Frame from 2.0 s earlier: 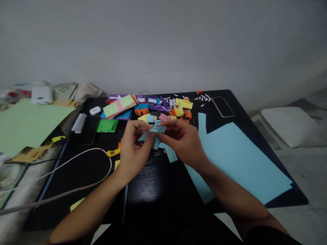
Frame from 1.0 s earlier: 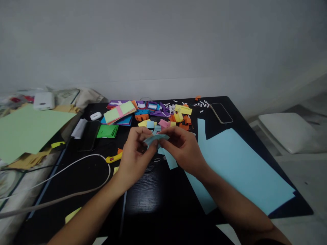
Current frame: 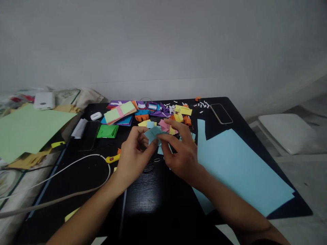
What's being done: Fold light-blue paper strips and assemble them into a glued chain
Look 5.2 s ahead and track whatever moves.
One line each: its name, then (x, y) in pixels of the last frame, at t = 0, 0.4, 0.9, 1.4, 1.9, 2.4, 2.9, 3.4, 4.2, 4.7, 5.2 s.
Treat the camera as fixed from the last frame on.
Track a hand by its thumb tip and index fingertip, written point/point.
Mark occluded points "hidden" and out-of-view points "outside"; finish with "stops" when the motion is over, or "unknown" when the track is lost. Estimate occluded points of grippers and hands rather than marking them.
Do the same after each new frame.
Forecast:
folded light-blue paper strip: (154, 135) (159, 131) (158, 131) (158, 131) (160, 130) (161, 132) (161, 132) (161, 132) (160, 133) stops
left hand: (156, 140)/(150, 134) (156, 141)/(155, 131) (153, 141)/(154, 131) (153, 141)/(154, 131) (154, 139)/(156, 142) (154, 140)/(156, 145) (153, 140)/(156, 145) (154, 140)/(155, 145) (152, 139)/(154, 143) (152, 136)/(154, 143) (152, 139)/(152, 131)
right hand: (164, 140)/(155, 139) (161, 136)/(156, 134) (160, 138)/(157, 132) (160, 140)/(155, 138) (163, 137)/(160, 137) (162, 139)/(161, 139) (163, 138)/(161, 138) (162, 139)/(161, 139) (161, 142)/(157, 141) (163, 140)/(154, 141) (163, 139)/(157, 142)

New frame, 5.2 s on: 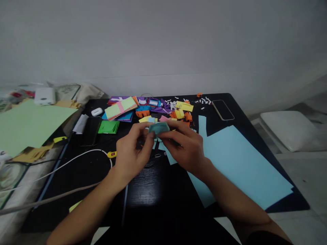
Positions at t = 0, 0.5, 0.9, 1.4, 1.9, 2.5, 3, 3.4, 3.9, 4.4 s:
folded light-blue paper strip: (159, 128) (159, 133) (162, 134) (164, 133) (164, 135) (162, 136) (160, 134) (161, 136) (160, 136) (158, 136)
left hand: (153, 134)/(153, 126) (153, 136)/(154, 128) (155, 140)/(158, 129) (154, 136)/(160, 129) (155, 135)/(156, 136) (155, 136)/(158, 133) (154, 139)/(157, 130) (155, 140)/(158, 131) (155, 139)/(157, 131) (152, 135)/(155, 132)
right hand: (164, 134)/(158, 137) (160, 138)/(166, 120) (159, 134)/(159, 131) (158, 136)/(161, 133) (157, 136)/(158, 131) (157, 136)/(159, 130) (157, 136)/(159, 129) (158, 138)/(159, 130) (155, 139)/(159, 132) (158, 139)/(157, 131)

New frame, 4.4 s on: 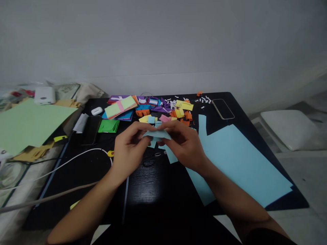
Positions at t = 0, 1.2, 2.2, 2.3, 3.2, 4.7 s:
right hand: (158, 138)/(157, 130) (162, 135)/(163, 125) (161, 133)/(161, 130) (160, 133)/(160, 131) (163, 128)/(163, 128) (159, 134)/(163, 131)

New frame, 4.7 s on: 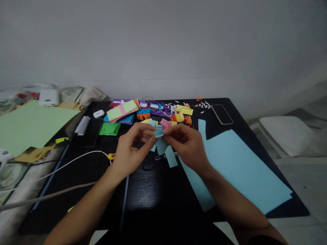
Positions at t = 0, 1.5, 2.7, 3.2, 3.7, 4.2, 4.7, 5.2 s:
folded light-blue paper strip: (159, 133) (159, 136) (157, 127) (157, 128) (159, 131) (160, 134) stops
left hand: (156, 138)/(155, 131) (155, 138)/(160, 137) (155, 136)/(152, 136) (157, 137)/(155, 131) (158, 139)/(154, 126) (157, 140)/(158, 132) (154, 140)/(159, 140) (158, 139)/(152, 128)
right hand: (160, 137)/(164, 135) (159, 140)/(160, 136) (161, 139)/(163, 137) (160, 139)/(162, 129) (162, 136)/(166, 130) (164, 138)/(166, 137) (164, 139)/(162, 138) (160, 139)/(163, 128)

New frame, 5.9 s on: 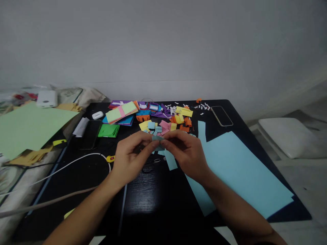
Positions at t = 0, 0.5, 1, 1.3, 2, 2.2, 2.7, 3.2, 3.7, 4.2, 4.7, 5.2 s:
left hand: (158, 142)/(159, 143) (153, 142)/(161, 137) (155, 143)/(157, 142) (158, 140)/(151, 138) (159, 140)/(156, 140) (158, 139)/(157, 140) (157, 141)/(160, 141) (156, 144)/(158, 142) (158, 143)/(157, 134) (159, 142)/(157, 137) (159, 142)/(156, 138) (157, 140)/(156, 144)
right hand: (160, 141)/(161, 142) (160, 146)/(161, 139) (160, 146)/(161, 141) (160, 144)/(166, 139) (159, 142)/(160, 132) (158, 143)/(160, 136) (160, 142)/(162, 139) (161, 141)/(169, 130) (159, 144)/(164, 137) (159, 144)/(163, 136) (159, 143)/(163, 136) (155, 147)/(161, 135)

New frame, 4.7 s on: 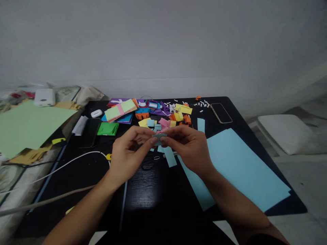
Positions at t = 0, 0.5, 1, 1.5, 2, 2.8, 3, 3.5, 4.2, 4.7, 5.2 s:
left hand: (158, 139)/(155, 135) (156, 137)/(155, 141) (155, 136)/(155, 140) (154, 135)/(155, 137) (154, 137)/(150, 134) (152, 142)/(157, 143) (151, 141)/(157, 143) (155, 142)/(147, 136) (155, 142)/(158, 141) (153, 142)/(159, 139) (155, 139)/(150, 131)
right hand: (158, 140)/(162, 134) (154, 144)/(160, 132) (155, 143)/(158, 141) (156, 143)/(161, 131) (159, 137)/(166, 134) (163, 141)/(160, 141) (167, 140)/(159, 139) (158, 142)/(163, 130) (159, 140)/(159, 139) (160, 143)/(159, 137) (161, 141)/(165, 131)

